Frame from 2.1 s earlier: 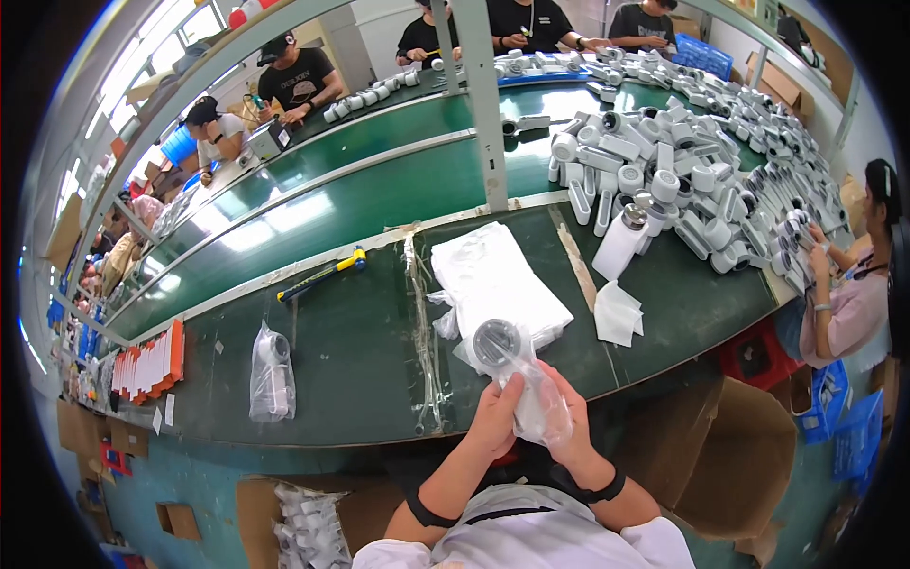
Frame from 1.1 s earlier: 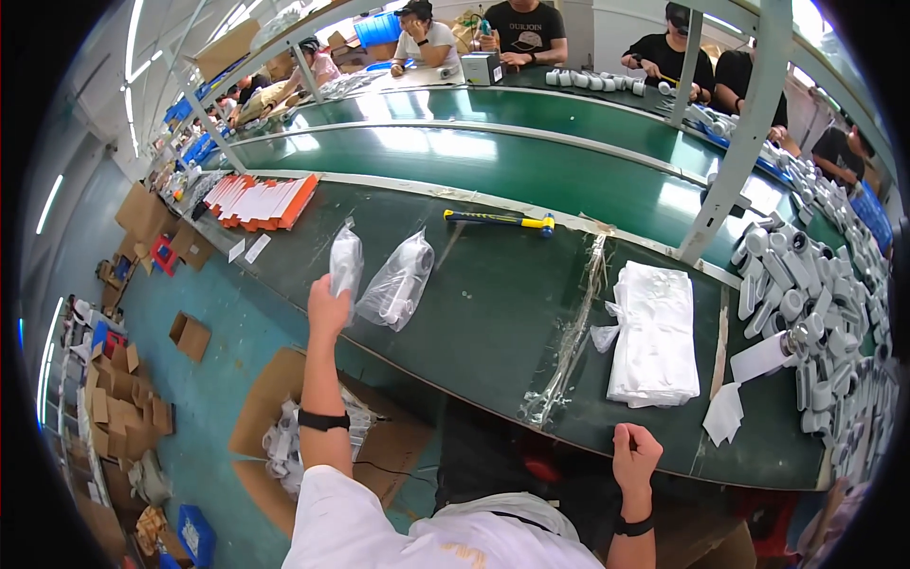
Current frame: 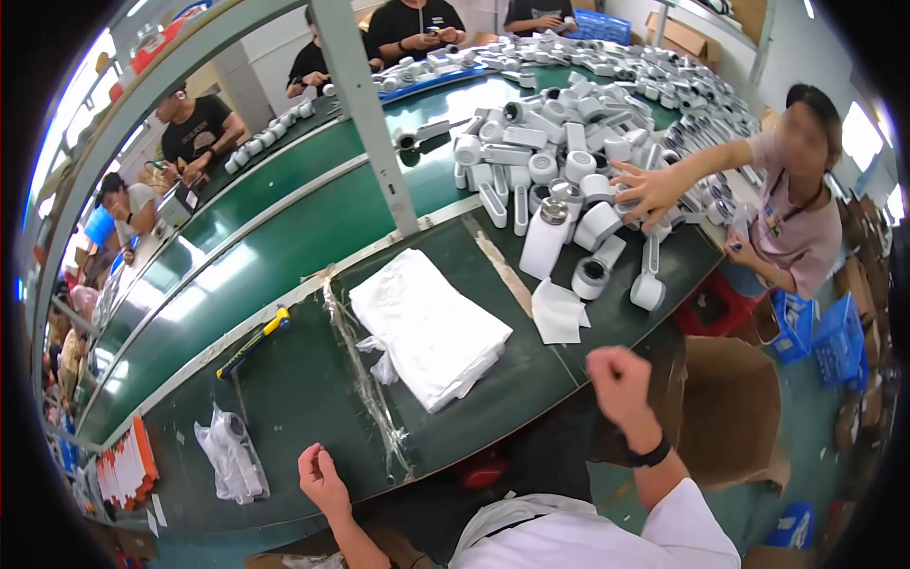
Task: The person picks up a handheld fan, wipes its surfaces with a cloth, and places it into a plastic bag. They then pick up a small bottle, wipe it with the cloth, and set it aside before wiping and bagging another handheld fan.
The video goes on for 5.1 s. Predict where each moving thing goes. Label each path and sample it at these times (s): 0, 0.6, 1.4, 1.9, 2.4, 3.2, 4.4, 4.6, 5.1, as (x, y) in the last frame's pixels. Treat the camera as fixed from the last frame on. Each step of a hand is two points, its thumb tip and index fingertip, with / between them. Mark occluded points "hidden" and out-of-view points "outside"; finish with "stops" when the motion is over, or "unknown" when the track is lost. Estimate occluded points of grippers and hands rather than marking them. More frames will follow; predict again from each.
white handheld fan: (648, 279) (650, 282) (635, 307) (588, 371) (558, 397) (521, 430) (522, 410) stops
clear plastic bag: hidden hidden hidden hidden (433, 324) (438, 339) (437, 348) stops
left hand: (323, 452)/(319, 444) (320, 450)/(319, 446) (456, 373)/(452, 363) (450, 364)/(448, 361) (454, 364)/(451, 354) (471, 387)/(473, 381) (447, 394)/(450, 378) (475, 405)/(474, 383) (484, 408)/(480, 381)
right hand: (596, 358)/(595, 356) (666, 285)/(646, 258) (647, 319)/(643, 304) (583, 394)/(579, 372) (549, 423)/(548, 392) (527, 449)/(509, 401) (533, 408)/(507, 419) stops

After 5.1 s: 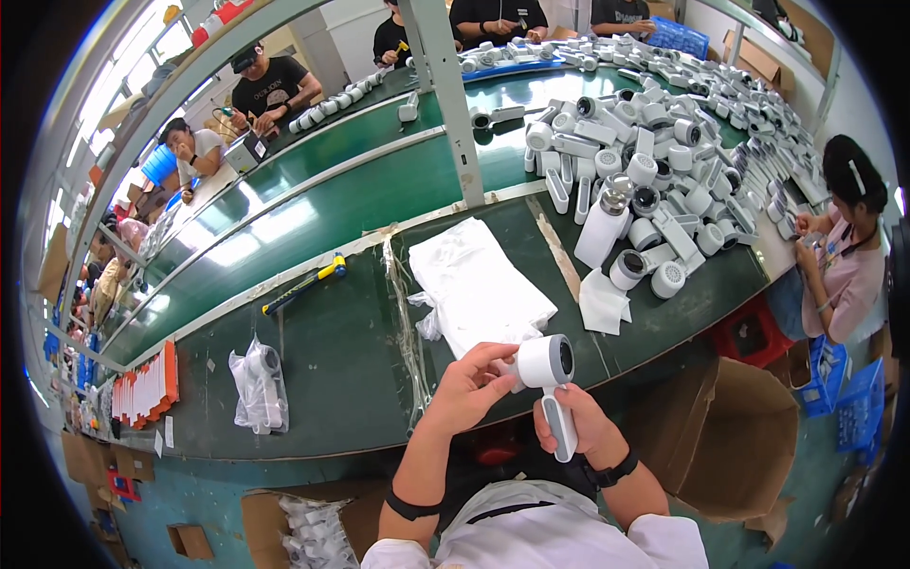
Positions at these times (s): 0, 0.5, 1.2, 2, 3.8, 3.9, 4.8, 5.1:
white handheld fan: (549, 384) (557, 399) (528, 386) (536, 388) (465, 380) (459, 377) (196, 446) (224, 413)
clear plastic bag: (482, 313) (484, 316) (485, 316) (488, 318) (468, 376) (463, 373) (195, 440) (222, 409)
left hand: (515, 377)/(517, 351) (499, 360)/(499, 337) (490, 363)/(499, 356) (496, 359)/(508, 353) (465, 374)/(489, 359) (462, 373)/(485, 358) (225, 445)/(227, 450) (243, 419)/(239, 422)
right hand: (556, 388)/(532, 392) (555, 414)/(543, 393) (530, 405)/(529, 352) (536, 409)/(519, 362) (510, 374)/(504, 368) (512, 372)/(506, 366) (500, 377)/(501, 375) (499, 380)/(501, 377)

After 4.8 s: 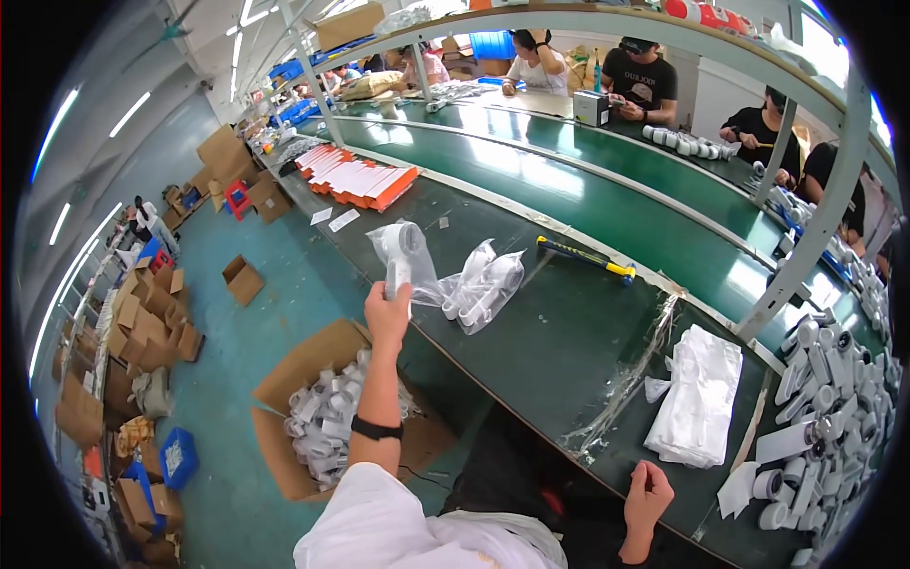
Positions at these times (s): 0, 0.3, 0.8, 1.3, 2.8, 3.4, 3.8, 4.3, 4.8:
white handheld fan: (401, 265) (436, 267) (451, 265) stops
clear plastic bag: (405, 260) (438, 261) (452, 263) stops
white handheld fan: (781, 518) (781, 518) (781, 518) (781, 518) (781, 518) (781, 518) (781, 518) (781, 518) (763, 522)
left hand: (409, 286)/(402, 288) (433, 282)/(424, 279) (426, 282)/(426, 278) (430, 289)/(428, 284) (437, 285)/(436, 283) (526, 355)/(525, 350) (535, 368)/(535, 363) (537, 365)/(537, 363) (660, 441)/(670, 432)
right hand: (643, 465)/(643, 464) (643, 467)/(643, 466) (644, 468)/(644, 468) (644, 470)/(644, 470) (646, 463)/(649, 463) (646, 469)/(649, 467) (667, 508)/(669, 503) (768, 539)/(783, 529) (757, 541)/(778, 524)

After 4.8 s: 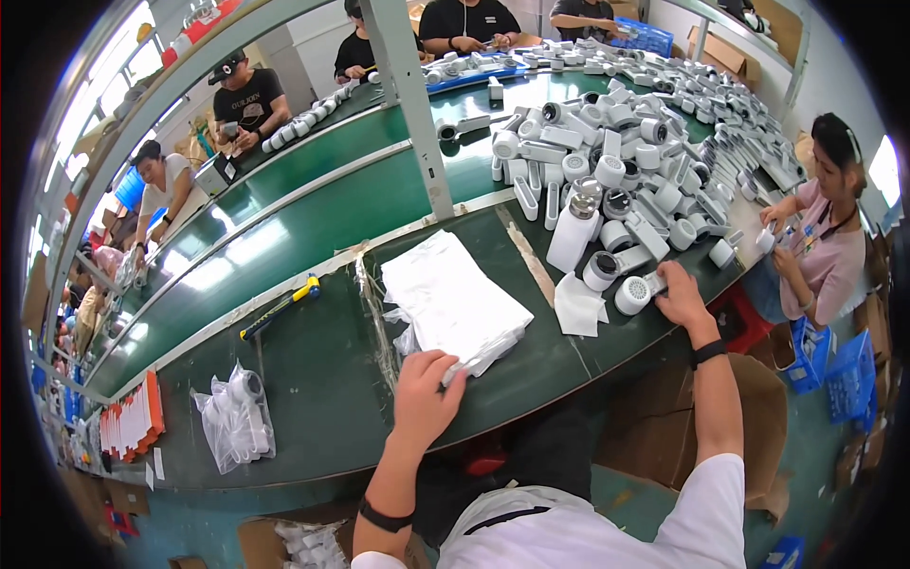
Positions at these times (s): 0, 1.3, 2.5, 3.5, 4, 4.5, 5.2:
white handheld fan: (641, 290) (556, 338) (515, 285) (520, 288) (556, 313) (572, 336) (567, 336)
left hand: (456, 372)/(453, 360) (440, 314)/(435, 303) (447, 290)/(444, 289) (441, 280)/(433, 278) (441, 287)/(433, 267) (489, 357)/(483, 350) (478, 339)/(482, 331)
right hand: (661, 297)/(660, 269) (539, 371)/(541, 362) (508, 324)/(530, 312) (513, 329)/(530, 316) (529, 348)/(548, 336) (547, 357)/(552, 354) (547, 358)/(550, 354)

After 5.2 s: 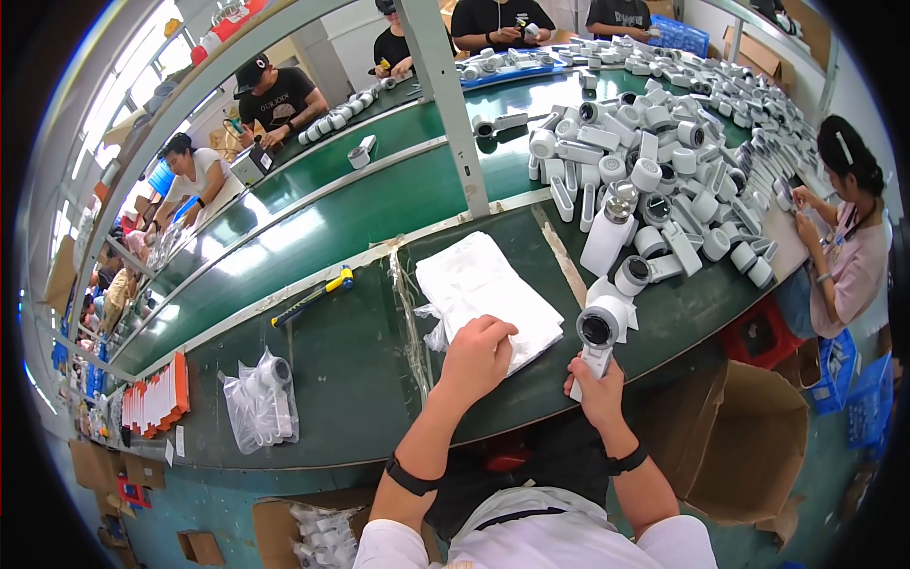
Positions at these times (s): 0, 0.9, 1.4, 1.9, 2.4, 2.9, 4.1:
white handheld fan: (596, 340) (549, 398) (547, 384) (550, 387) (547, 376) (544, 371) (536, 373)
clear plastic bag: (489, 302) (494, 311) (495, 313) (494, 315) (495, 316) (500, 324) (534, 357)
left hand: (507, 338)/(512, 330) (519, 353)/(520, 346) (504, 359)/(507, 353) (505, 363)/(509, 359) (518, 371)/(516, 361) (538, 388)/(546, 380) (508, 373)/(508, 355)
right hand: (575, 361)/(577, 357) (559, 413)/(554, 368) (555, 406)/(557, 363) (561, 411)/(560, 365) (557, 402)/(564, 358) (553, 389)/(571, 343) (550, 374)/(534, 365)

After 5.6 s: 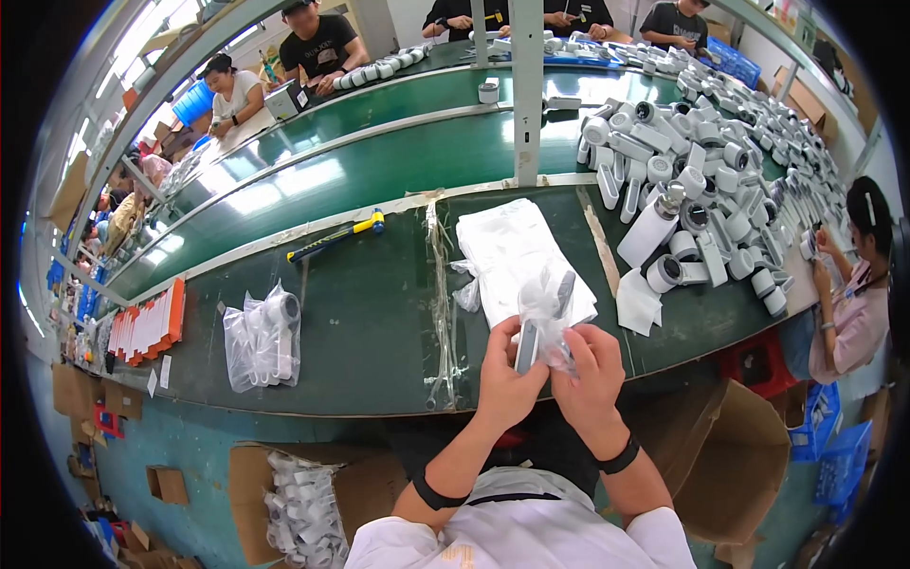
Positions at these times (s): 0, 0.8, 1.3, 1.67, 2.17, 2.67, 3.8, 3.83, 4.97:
white handheld fan: (537, 324) (536, 323) (518, 307) (538, 307) (517, 306) (541, 326) (472, 387) (472, 388) (248, 411)
clear plastic bag: (545, 316) (540, 321) (520, 312) (540, 313) (522, 316) (538, 334) (474, 388) (473, 389) (244, 409)
left hand: (544, 359)/(523, 318) (546, 354)/(510, 313) (528, 368)/(501, 308) (523, 360)/(510, 316) (502, 343)/(500, 328) (507, 360)/(506, 352) (446, 345)/(455, 328) (444, 345)/(455, 328) (264, 411)/(257, 401)
right hand: (564, 351)/(571, 335) (556, 359)/(557, 348) (555, 380)/(562, 377) (565, 390)/(577, 393) (549, 381)/(558, 371) (561, 361)/(549, 334) (493, 428)/(488, 397) (494, 427)/(489, 397) (508, 374)/(512, 367)

